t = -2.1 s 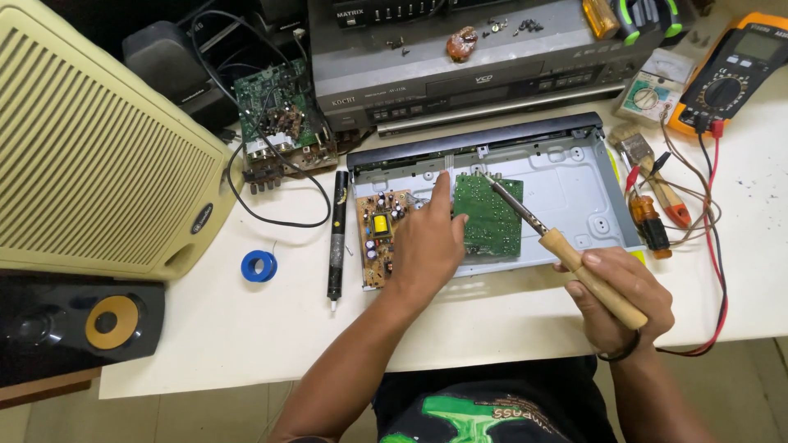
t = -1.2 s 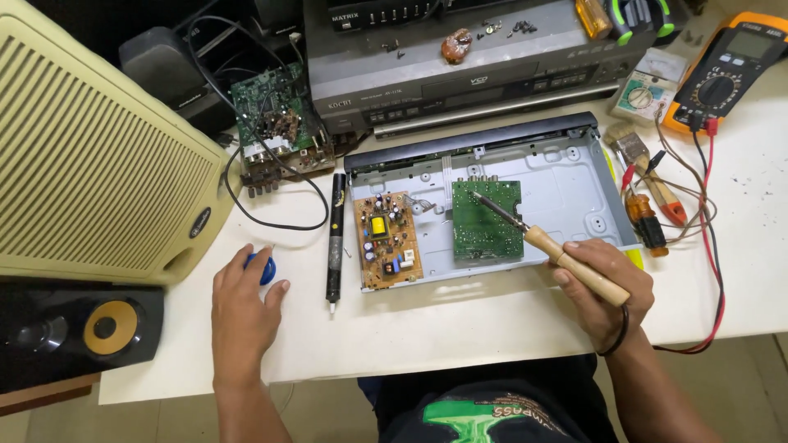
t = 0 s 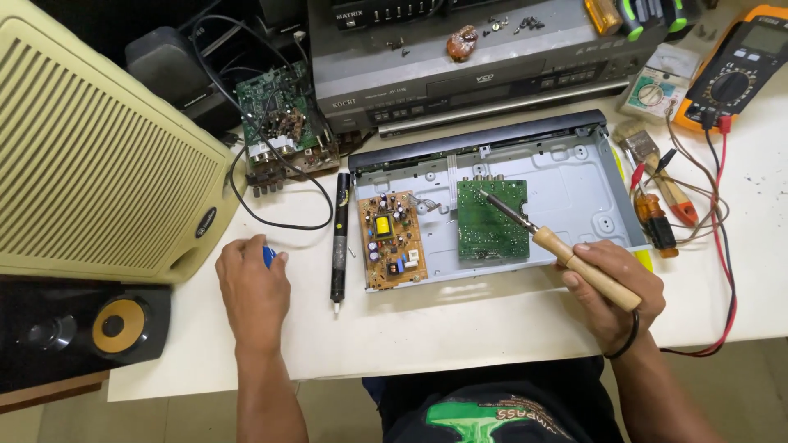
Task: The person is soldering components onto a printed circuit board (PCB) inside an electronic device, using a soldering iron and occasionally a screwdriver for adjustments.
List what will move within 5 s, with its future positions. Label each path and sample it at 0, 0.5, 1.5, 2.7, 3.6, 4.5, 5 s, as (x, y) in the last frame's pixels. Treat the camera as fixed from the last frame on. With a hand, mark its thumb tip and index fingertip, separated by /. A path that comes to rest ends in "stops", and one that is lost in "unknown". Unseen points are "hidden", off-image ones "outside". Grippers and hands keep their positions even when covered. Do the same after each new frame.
black and yellow desoldering pump: (340, 239) (333, 211) (319, 229) (287, 241) (282, 248) (271, 247) (284, 241)
left hand: (281, 257)/(261, 237) (328, 242)/(324, 184) (301, 201)/(334, 201) (263, 232)/(298, 241) (246, 248)/(291, 244) (270, 246)/(278, 238) (257, 232)/(289, 231)

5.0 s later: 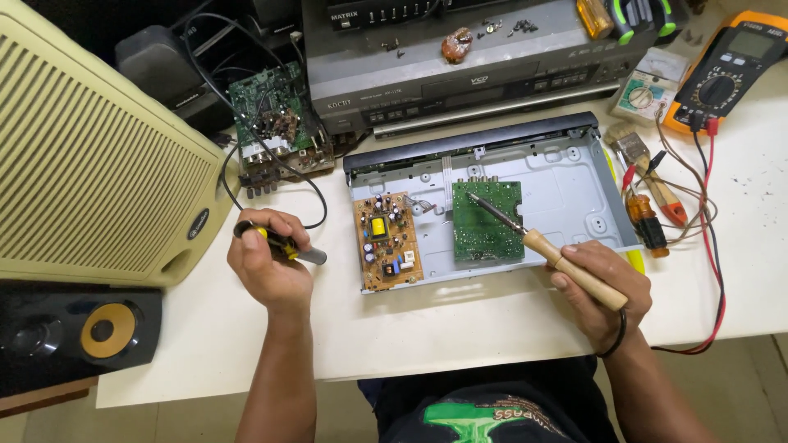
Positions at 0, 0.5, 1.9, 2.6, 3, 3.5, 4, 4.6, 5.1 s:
black and yellow desoldering pump: (281, 244) (256, 245) (303, 247) (259, 247) (272, 237) (276, 241) (286, 233) (272, 223) (268, 209)
left hand: (253, 234)/(286, 233) (260, 253)/(258, 225) (271, 235)/(308, 238) (255, 245)/(270, 240) (264, 235)/(283, 228) (214, 235)/(263, 224) (284, 218)/(299, 213) (235, 213)/(290, 228) (268, 206)/(288, 211)

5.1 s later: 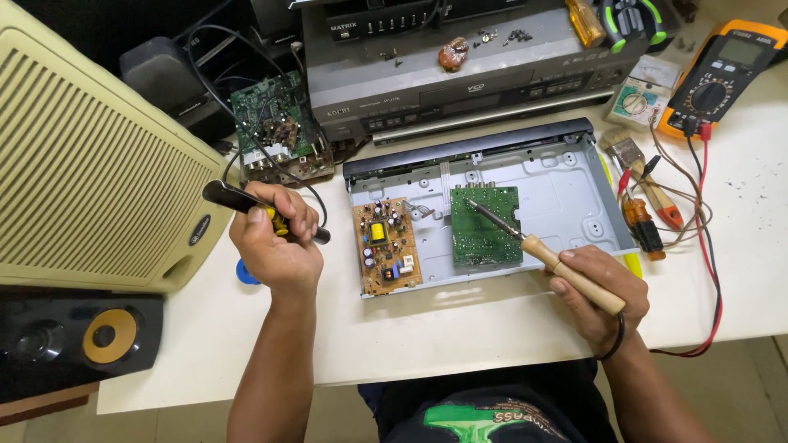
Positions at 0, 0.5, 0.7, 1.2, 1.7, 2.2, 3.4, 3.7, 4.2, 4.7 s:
black and yellow desoldering pump: (268, 214) (277, 214) (277, 215) (280, 216) (266, 216) (265, 213) (304, 227) (287, 229) (263, 219) (289, 225)
left hand: (269, 211)/(288, 216) (277, 214)/(298, 216) (277, 211)/(298, 217) (259, 222)/(301, 216) (268, 213)/(275, 206) (253, 207)/(277, 204) (275, 209)/(314, 217) (253, 220)/(304, 231) (264, 225)/(278, 210) (240, 213)/(282, 210)

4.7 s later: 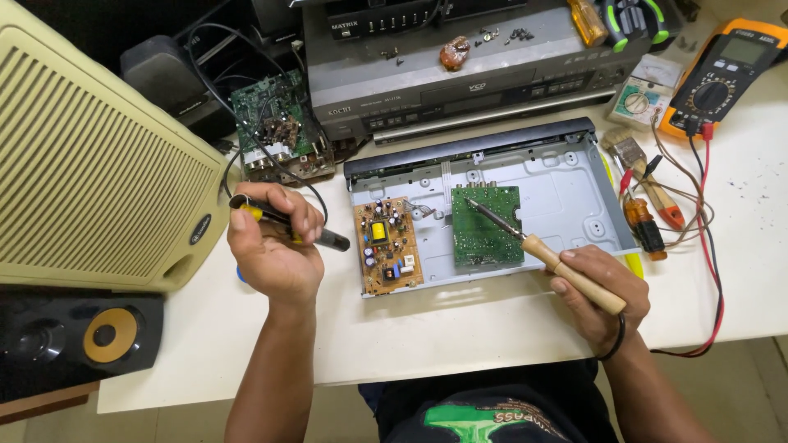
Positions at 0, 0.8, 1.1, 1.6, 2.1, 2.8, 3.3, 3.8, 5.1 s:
black and yellow desoldering pump: (291, 224) (306, 217) (269, 220) (283, 210) (293, 200) (291, 200) (295, 200) (328, 188) (414, 147)
left hand: (242, 212)/(283, 210) (272, 210)/(323, 218) (271, 224)/(282, 204) (280, 208)/(300, 207) (281, 192)/(306, 190) (283, 196)/(306, 192) (336, 222)/(308, 193) (362, 202)/(345, 166) (430, 159)/(430, 140)

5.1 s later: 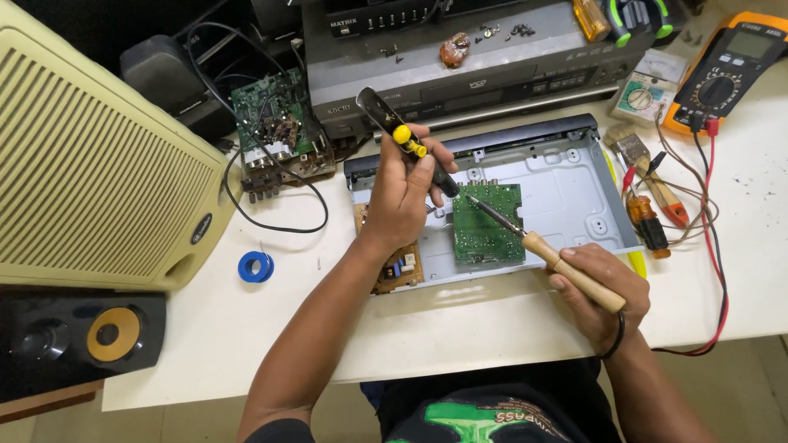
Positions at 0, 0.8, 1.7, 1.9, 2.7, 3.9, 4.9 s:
black and yellow desoldering pump: (411, 145) (419, 152) (422, 149) (423, 151) (429, 152) (434, 160) (436, 160)
left hand: (427, 157)/(427, 138) (436, 163)/(440, 151) (439, 159)/(444, 150) (441, 160)/(446, 152) (446, 162)/(451, 149) (450, 170)/(457, 159) (455, 171)/(462, 161)

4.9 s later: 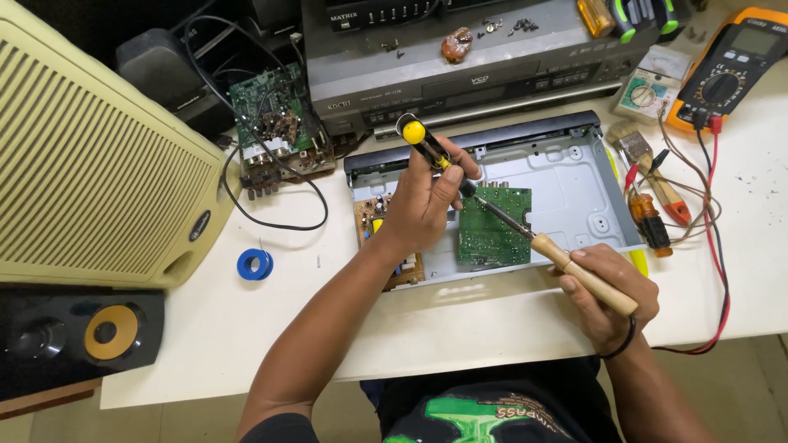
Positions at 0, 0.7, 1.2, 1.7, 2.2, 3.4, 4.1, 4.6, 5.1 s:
wooden-handled soldering iron: (555, 255) (555, 256) (556, 255) (555, 255) (560, 255) (576, 255) stops
blue solder wire spool: (255, 263) (255, 263) (255, 263) (255, 263) (255, 263) (255, 263) (258, 266) (389, 239) (419, 193)
black and yellow desoldering pump: (438, 158) (438, 158) (438, 157) (436, 156) (427, 155) (343, 244) (352, 246) stops
left hand: (457, 169)/(464, 158) (457, 167)/(465, 159) (457, 167)/(465, 160) (454, 168)/(460, 156) (446, 165)/(451, 153) (350, 231)/(324, 225) (266, 266)/(253, 247) (408, 259)/(384, 224) (428, 209)/(408, 173)
right hand: (564, 278)/(574, 255) (564, 278)/(575, 256) (564, 279)/(575, 255) (564, 279)/(574, 256) (568, 280)/(578, 257) (586, 279)/(597, 254) stops

